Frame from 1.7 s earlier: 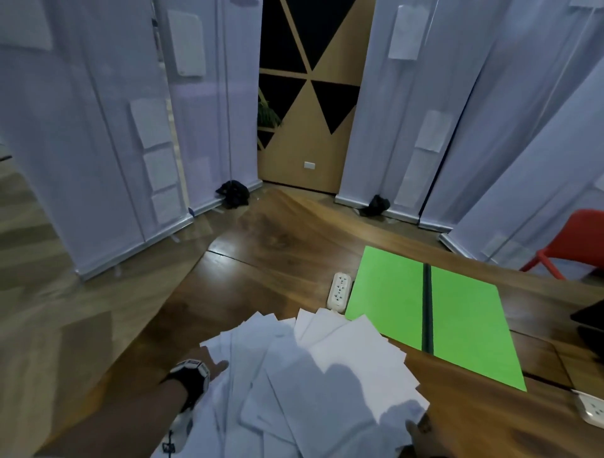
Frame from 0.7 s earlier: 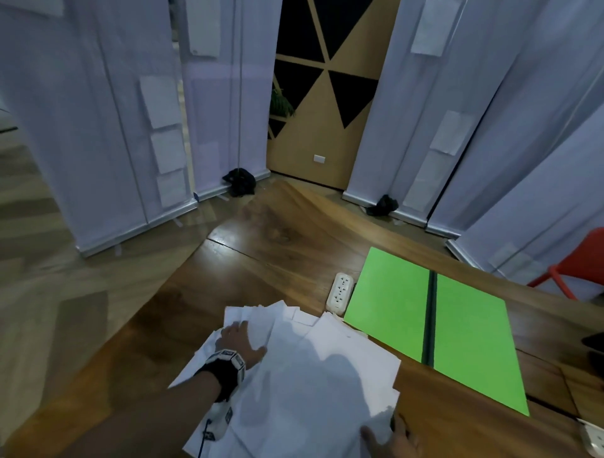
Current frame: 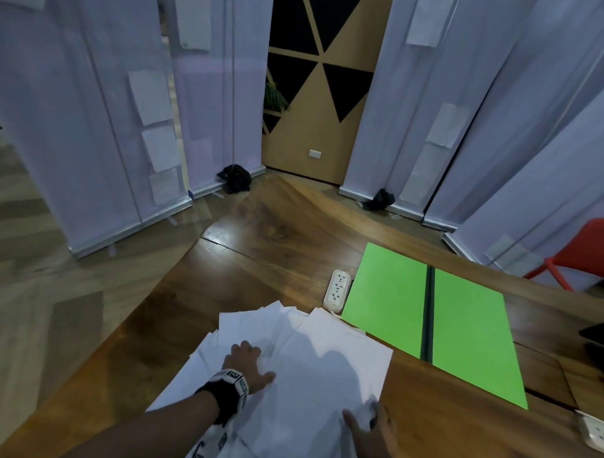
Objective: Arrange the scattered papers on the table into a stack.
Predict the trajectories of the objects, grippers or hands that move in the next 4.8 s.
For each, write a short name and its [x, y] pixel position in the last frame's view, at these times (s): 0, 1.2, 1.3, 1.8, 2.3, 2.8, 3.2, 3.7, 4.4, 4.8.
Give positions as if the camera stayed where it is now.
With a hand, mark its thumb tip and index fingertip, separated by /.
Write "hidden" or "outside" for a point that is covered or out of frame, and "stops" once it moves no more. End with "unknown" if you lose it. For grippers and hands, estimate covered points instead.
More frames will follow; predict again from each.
stack of white papers: [288, 387] [288, 394] [284, 395] [282, 409] [277, 404] [275, 394] [275, 393] [269, 393] [264, 387] [263, 382]
left hand: [277, 371]/[260, 349] [252, 370]/[238, 360] [258, 367]/[239, 353] [266, 377]/[247, 359] [279, 391]/[258, 361] [240, 368]/[207, 356] [216, 371]/[180, 370] [223, 363]/[186, 356] [241, 341]/[208, 349] [246, 346]/[208, 343]
right hand: [334, 412]/[370, 402] [342, 435]/[346, 426] [345, 435]/[348, 420] [347, 426]/[365, 410] [323, 421]/[355, 397] [323, 411]/[342, 386] [319, 389]/[347, 372] [308, 386]/[328, 368] [302, 387]/[307, 365] [300, 384]/[308, 363]

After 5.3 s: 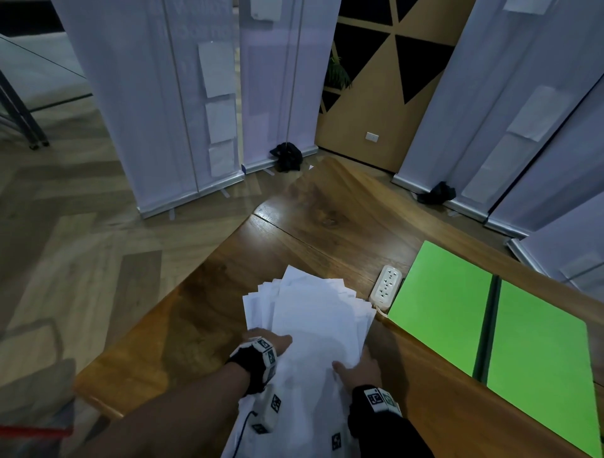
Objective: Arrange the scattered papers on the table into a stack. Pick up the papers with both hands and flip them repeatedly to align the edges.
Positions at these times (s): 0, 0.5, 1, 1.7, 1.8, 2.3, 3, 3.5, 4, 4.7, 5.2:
stack of white papers: [304, 364] [303, 361] [304, 355] [305, 357] [304, 358] [302, 355] [358, 245] [359, 242] [351, 262] [353, 264] [355, 259]
left hand: [288, 329]/[262, 333] [288, 330]/[260, 335] [282, 317]/[265, 329] [282, 329]/[261, 327] [278, 327]/[255, 324] [291, 331]/[275, 323] [308, 257]/[312, 240] [317, 241]/[317, 226] [303, 264]/[305, 243] [313, 264]/[312, 246] [323, 255]/[324, 242]
right hand: [333, 363]/[359, 350] [338, 370]/[358, 347] [341, 371]/[360, 337] [347, 372]/[354, 361] [346, 375]/[352, 362] [340, 376]/[338, 359] [375, 283]/[385, 279] [387, 274]/[399, 267] [365, 290]/[378, 281] [370, 287]/[385, 280] [367, 278]/[380, 273]

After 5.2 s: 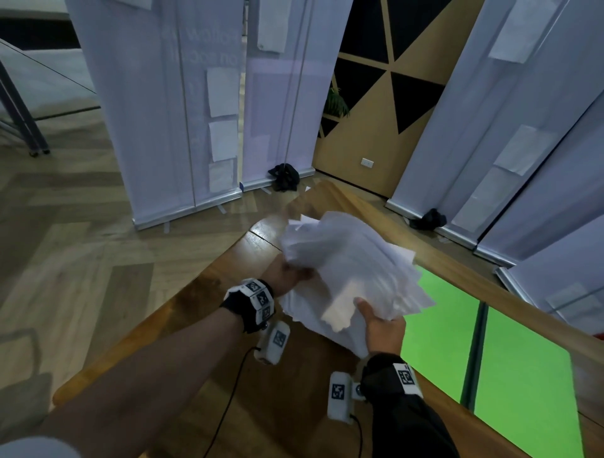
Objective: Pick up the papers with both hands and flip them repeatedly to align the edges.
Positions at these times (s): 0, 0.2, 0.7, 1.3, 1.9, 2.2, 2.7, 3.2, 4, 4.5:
stack of white papers: [347, 279] [358, 276] [340, 297] [339, 299] [336, 295] [337, 294] [337, 297] [330, 301] [311, 359] [300, 375]
left hand: [317, 273]/[318, 261] [317, 266]/[317, 249] [314, 288]/[308, 276] [307, 278]/[313, 267] [309, 294]/[304, 280] [309, 284]/[305, 279] [312, 237]/[304, 230] [304, 226]/[305, 231] [313, 253]/[305, 264] [285, 302]/[282, 304]
right hand: [358, 298]/[371, 294] [368, 297]/[383, 292] [357, 313]/[375, 303] [363, 303]/[381, 291] [356, 314]/[372, 308] [358, 306]/[369, 299] [357, 310]/[371, 302] [354, 304]/[360, 307] [337, 358]/[337, 361] [337, 384]/[340, 390]

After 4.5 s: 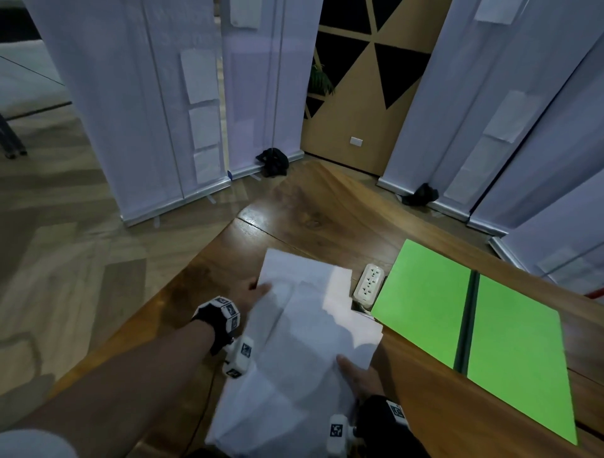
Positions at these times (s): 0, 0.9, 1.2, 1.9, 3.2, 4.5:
stack of white papers: [293, 354] [295, 338] [299, 369] [333, 248] [326, 278] [327, 280]
left hand: [273, 284]/[271, 287] [291, 268]/[285, 248] [291, 327]/[283, 317] [299, 264]/[294, 252] [303, 264]/[294, 245] [297, 218]/[289, 233]
right hand: [330, 360]/[335, 365] [354, 345]/[355, 365] [328, 357]/[342, 356] [352, 272]/[371, 260] [355, 282]/[368, 267] [386, 248]/[386, 261]

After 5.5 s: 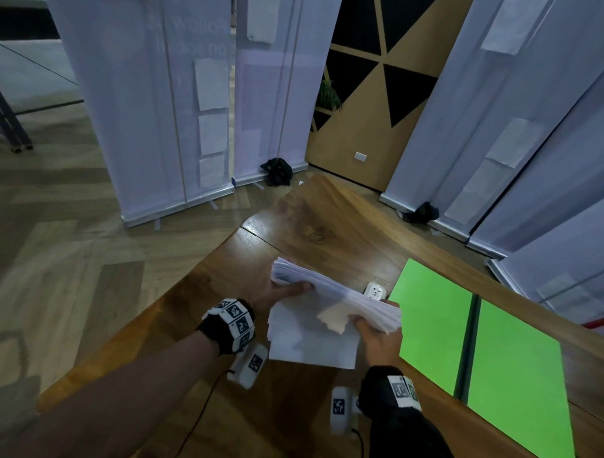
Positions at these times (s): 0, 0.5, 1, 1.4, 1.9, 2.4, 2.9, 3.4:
stack of white papers: [326, 314] [338, 296] [344, 273] [325, 305] [329, 306] [342, 297] [320, 305] [291, 362]
left hand: [312, 296]/[309, 287] [321, 292]/[310, 269] [322, 268]/[315, 256] [303, 311]/[296, 295] [306, 321]/[303, 309] [315, 291]/[309, 282] [297, 298]/[298, 298] [257, 358]/[258, 362]
right hand: [351, 314]/[370, 301] [374, 300]/[383, 292] [363, 293]/[376, 289] [344, 323]/[356, 319] [342, 328]/[351, 320] [353, 319]/[366, 307] [363, 340]/[339, 342] [325, 409]/[330, 420]

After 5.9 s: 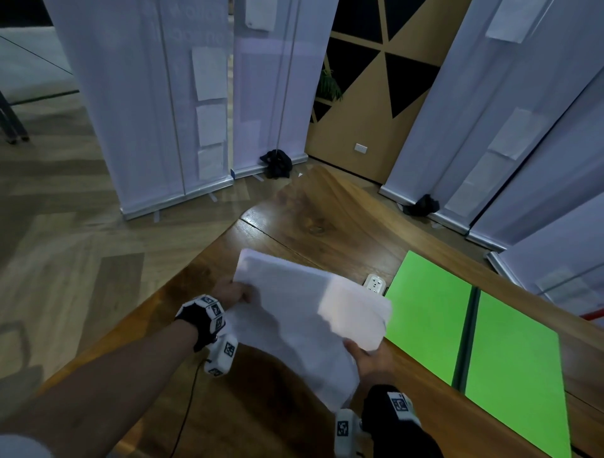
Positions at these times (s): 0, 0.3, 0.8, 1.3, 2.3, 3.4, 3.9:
stack of white papers: [307, 321] [304, 309] [308, 296] [306, 277] [317, 307] [317, 304] [323, 307]
left hand: [246, 295]/[249, 297] [250, 264]/[246, 262] [274, 274]/[287, 283] [280, 265]/[272, 254] [289, 306]/[291, 291] [291, 319]/[287, 300] [300, 321]/[296, 293]
right hand: [346, 341]/[355, 340] [337, 339]/[343, 329] [318, 338]/[325, 334] [334, 326]/[345, 316] [332, 336]/[345, 331] [337, 340]/[340, 333] [334, 341]/[346, 327]

